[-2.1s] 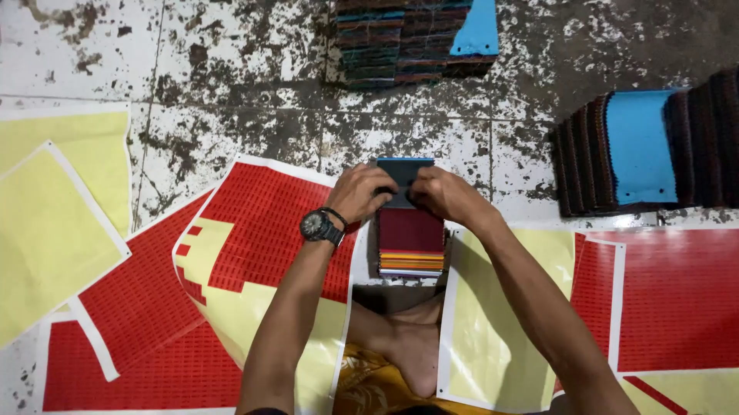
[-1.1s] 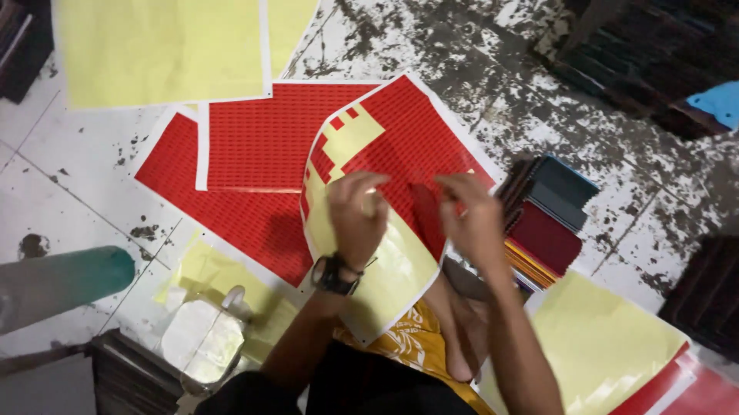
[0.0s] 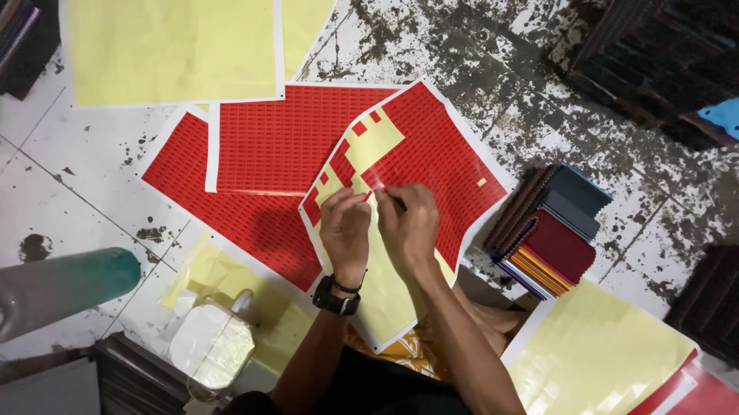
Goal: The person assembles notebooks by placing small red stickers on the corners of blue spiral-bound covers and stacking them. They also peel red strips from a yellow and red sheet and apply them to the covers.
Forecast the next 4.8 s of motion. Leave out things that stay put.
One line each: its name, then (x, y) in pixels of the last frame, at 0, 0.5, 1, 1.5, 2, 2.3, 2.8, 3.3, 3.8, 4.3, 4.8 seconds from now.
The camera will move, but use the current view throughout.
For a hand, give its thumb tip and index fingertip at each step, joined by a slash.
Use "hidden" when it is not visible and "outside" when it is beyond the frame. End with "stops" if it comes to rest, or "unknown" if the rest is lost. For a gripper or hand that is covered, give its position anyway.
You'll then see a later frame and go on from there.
small red sticker: hidden hidden hidden hidden hidden hidden hidden hidden hidden (624, 228) (588, 199)
left hand: (370, 208)/(360, 194) (367, 201)/(338, 176) (364, 204)/(333, 176) (358, 202)/(324, 174) (365, 196)/(324, 166) (354, 194)/(314, 170) (304, 184)/(298, 170) (303, 180)/(303, 167) (438, 161)/(447, 151) (617, 205)/(614, 220) (565, 183)/(576, 183)
right hand: (378, 196)/(384, 193) (376, 196)/(390, 181) (373, 194)/(379, 191) (372, 188)/(382, 179) (375, 196)/(383, 175) (370, 187)/(373, 182) (362, 195)/(372, 180) (356, 193)/(363, 189) (452, 209)/(468, 194) (633, 240)/(631, 233) (605, 209)/(604, 204)

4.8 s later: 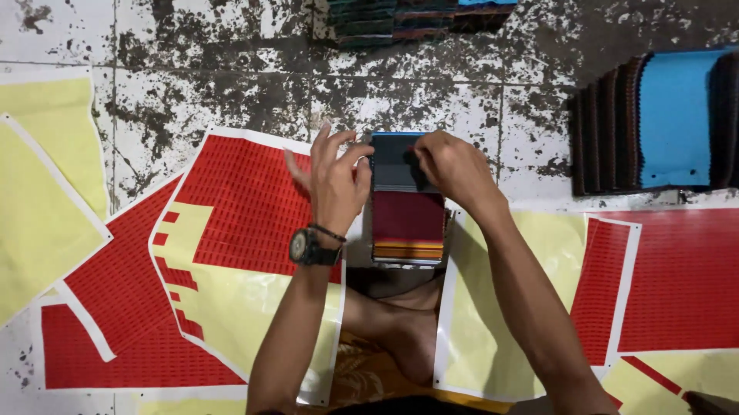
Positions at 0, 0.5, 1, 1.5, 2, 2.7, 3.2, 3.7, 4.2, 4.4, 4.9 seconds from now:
small red sticker: (392, 162) (385, 144) (386, 147) hidden hidden hidden hidden hidden hidden hidden hidden
small red sticker: hidden hidden hidden hidden hidden hidden hidden hidden (367, 154) (379, 159) (386, 145)
left hand: (363, 161)/(372, 155) (352, 162)/(367, 156) (364, 158)/(381, 152) (350, 167)/(361, 145) (370, 175)/(382, 132) (382, 169)/(379, 161) (356, 155)/(367, 148) (365, 157)/(379, 148) (349, 156)/(361, 133) (361, 161)/(375, 136) (350, 164)/(362, 154)
right hand: (421, 155)/(418, 151) (394, 148)/(391, 149) (409, 147)/(402, 129) (408, 145)/(411, 152) (393, 160)/(390, 154) (397, 163)/(397, 163) (392, 150)/(393, 151) (404, 147)/(404, 135) (399, 179)/(399, 169) (390, 169)/(387, 164) (398, 152)/(396, 153)

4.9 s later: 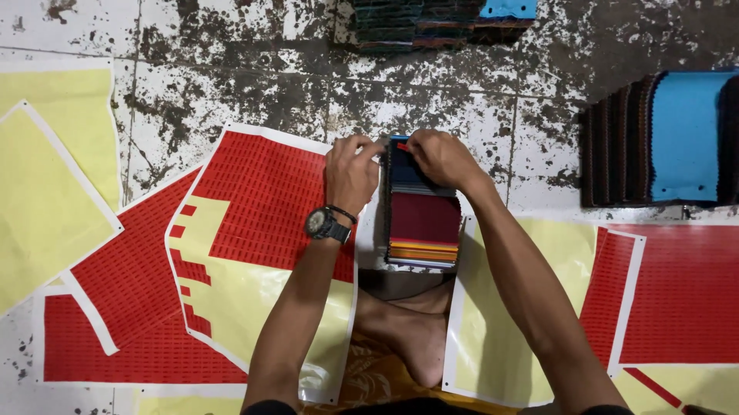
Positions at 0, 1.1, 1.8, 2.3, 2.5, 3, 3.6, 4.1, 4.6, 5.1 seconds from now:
small red sticker: hidden (377, 161) (403, 151) hidden hidden hidden hidden hidden hidden hidden
left hand: (367, 163)/(380, 154) (371, 147)/(378, 132) (380, 140)/(389, 128) (382, 159)/(396, 154) (383, 164)/(396, 153) (369, 147)/(379, 136) (373, 120)/(378, 110) (381, 159)/(396, 150) (379, 165)/(393, 154) (370, 155)/(379, 146)
right hand: (415, 154)/(412, 155) (424, 176)/(425, 170) (413, 157)/(410, 156) (407, 158)/(410, 152) (418, 151)/(416, 143) (423, 159)/(419, 158) (411, 161)/(407, 161) (404, 156)/(405, 155) (415, 155)/(416, 152) (415, 154)/(409, 146)

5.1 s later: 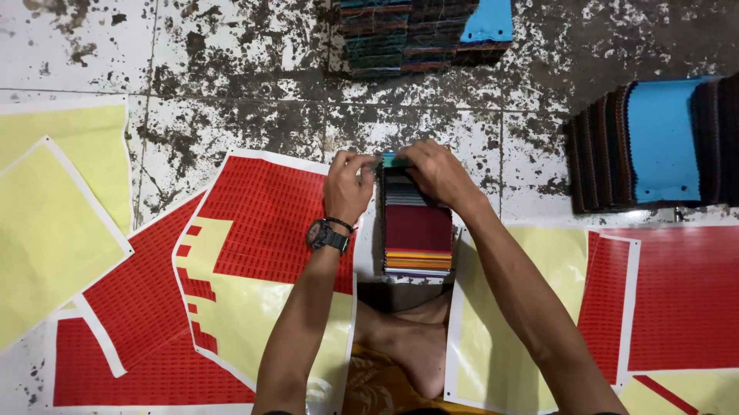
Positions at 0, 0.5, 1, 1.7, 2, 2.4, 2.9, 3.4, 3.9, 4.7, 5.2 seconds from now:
left hand: (364, 172)/(373, 163) (387, 146)/(394, 138) (390, 134)/(391, 128) (388, 161)/(390, 159) (390, 174)/(387, 172) (369, 171)/(376, 165) (382, 174)/(390, 168) (377, 169)/(388, 155) (393, 174)/(393, 166) (387, 196)/(397, 167) (384, 198)/(389, 151)
right hand: (407, 169)/(402, 162) (402, 184)/(396, 177) (401, 183)/(397, 177) (400, 173)/(399, 173) (397, 172)/(395, 170) (396, 170)/(396, 169) (408, 172)/(404, 165) (406, 166)/(410, 164) (408, 172)/(404, 169) (433, 205)/(420, 177) (425, 166)/(416, 154)

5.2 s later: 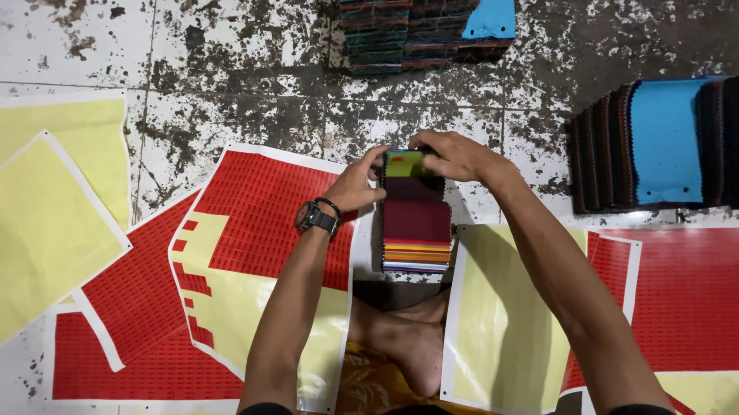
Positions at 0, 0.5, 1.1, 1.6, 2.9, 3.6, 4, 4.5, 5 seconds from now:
bundle of multicolored fabric swatches with blue cover: (416, 212) (415, 212) (412, 215) (411, 238) (403, 200) (408, 204) (410, 204) (408, 211) (411, 214)
left hand: (382, 197)/(388, 149) (381, 200)/(387, 145) (399, 187)/(405, 167) (393, 234)/(405, 212) (376, 147)/(383, 132) (399, 158)/(402, 142) (399, 151)/(400, 145) (390, 166)/(394, 155) (399, 161)/(401, 150)
right hand: (424, 165)/(414, 153) (423, 158)/(406, 139) (419, 191)/(411, 160) (409, 252)/(450, 246) (437, 165)/(414, 161) (414, 162)/(411, 143) (418, 156)/(436, 123) (411, 189)/(419, 173) (423, 174)/(420, 172)

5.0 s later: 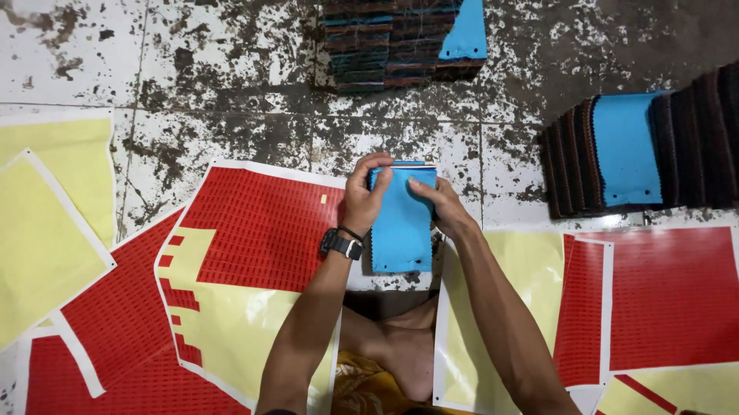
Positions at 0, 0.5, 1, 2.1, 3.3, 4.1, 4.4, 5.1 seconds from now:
bundle of multicolored fabric swatches with blue cover: (402, 219) (405, 224) (467, 124) outside outside outside stops
bundle of fabric swatches with blue cover: hidden (386, 180) (386, 180) (386, 180) (386, 180) (386, 180) (399, 200) (423, 217)
left hand: (389, 168)/(390, 159) (401, 251)/(369, 200) (435, 188)/(426, 155) outside outside (347, 148)/(346, 148) (388, 216)/(369, 198) (388, 225)/(367, 195)
right hand: (411, 180)/(409, 180) (410, 198)/(420, 180) (519, 76)/(509, 54) outside outside (481, 59)/(483, 52) (412, 217)/(431, 209) (439, 230)/(454, 216)

